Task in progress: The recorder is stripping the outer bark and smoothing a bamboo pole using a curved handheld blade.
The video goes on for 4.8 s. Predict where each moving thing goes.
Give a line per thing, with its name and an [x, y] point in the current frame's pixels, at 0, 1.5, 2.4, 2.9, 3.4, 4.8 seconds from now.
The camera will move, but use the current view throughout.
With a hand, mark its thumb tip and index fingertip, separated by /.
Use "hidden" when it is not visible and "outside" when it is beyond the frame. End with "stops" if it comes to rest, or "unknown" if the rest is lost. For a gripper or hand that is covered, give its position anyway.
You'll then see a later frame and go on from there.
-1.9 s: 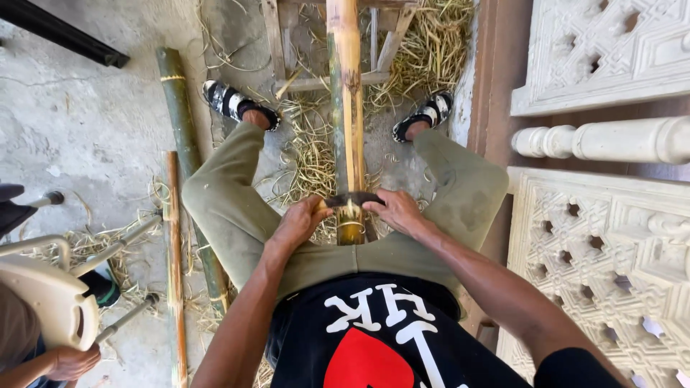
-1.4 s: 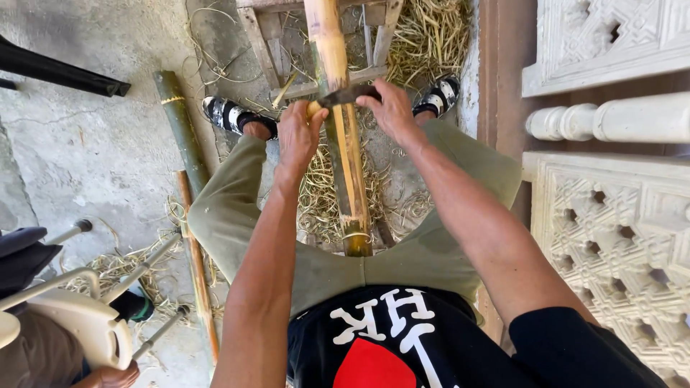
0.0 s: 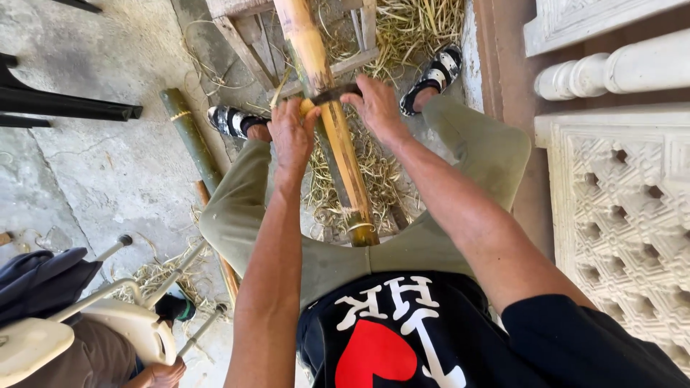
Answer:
curved blade with yellow handle: [328, 96] [340, 155] [329, 107] [358, 221] [330, 100] [364, 212]
left hand: [321, 113]/[303, 106] [333, 171]/[319, 167] [320, 123]/[304, 118] [350, 225]/[337, 218] [320, 115]/[303, 107] [356, 226]/[344, 217]
right hand: [340, 101]/[357, 98] [355, 155]/[369, 154] [340, 111]/[356, 108] [373, 216]/[385, 219] [337, 107]/[347, 102] [376, 209]/[384, 211]

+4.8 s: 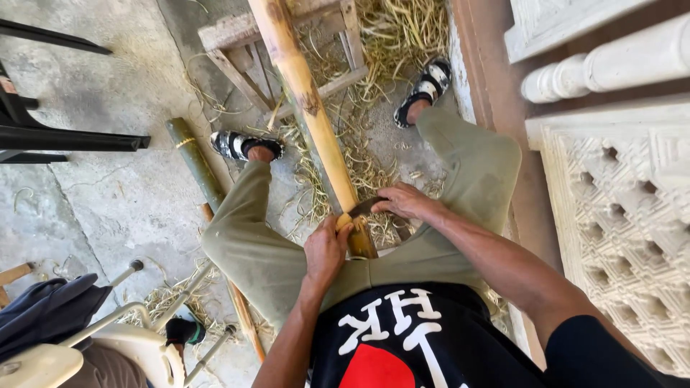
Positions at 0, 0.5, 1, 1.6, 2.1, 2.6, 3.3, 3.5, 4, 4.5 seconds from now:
curved blade with yellow handle: [359, 209] [328, 167] [309, 105] [294, 53] [305, 79] [309, 77] [297, 51] stops
left hand: [350, 222]/[338, 215] [322, 184]/[307, 181] [301, 116]/[287, 117] [284, 68]/[272, 74] [294, 85]/[280, 85] [294, 82]/[281, 86] [283, 60]/[271, 67] [288, 71]/[274, 75] [284, 56]/[270, 61] [283, 59]/[268, 63]
right hand: [372, 206]/[380, 207] [344, 163]/[361, 159] [329, 99]/[341, 99] [312, 52]/[324, 55] [323, 74]/[338, 76] [333, 80]/[349, 85] [318, 52]/[326, 53] [321, 57]/[332, 57] stops

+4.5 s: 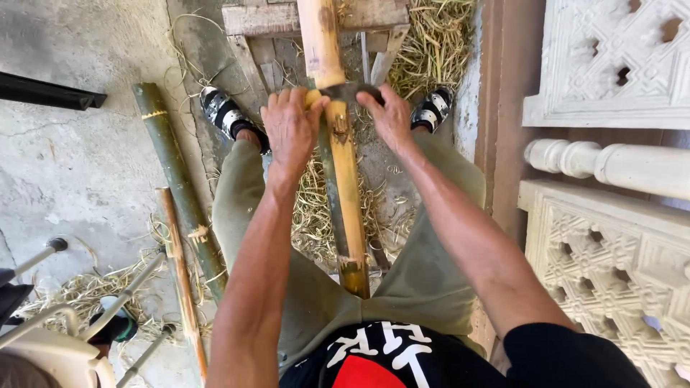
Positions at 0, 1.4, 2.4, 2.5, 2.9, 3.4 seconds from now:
curved blade with yellow handle: [340, 92] [345, 105] [343, 117] [344, 100] [342, 92] [342, 85]
left hand: [327, 99]/[307, 97] [333, 111]/[312, 114] [332, 118]/[312, 110] [331, 106]/[311, 103] [329, 94]/[310, 93] [329, 96]/[308, 90]
right hand: [360, 95]/[369, 96] [365, 111]/[368, 115] [367, 116]/[371, 119] [366, 108]/[370, 114] [368, 101]/[371, 109] [368, 99]/[370, 106]

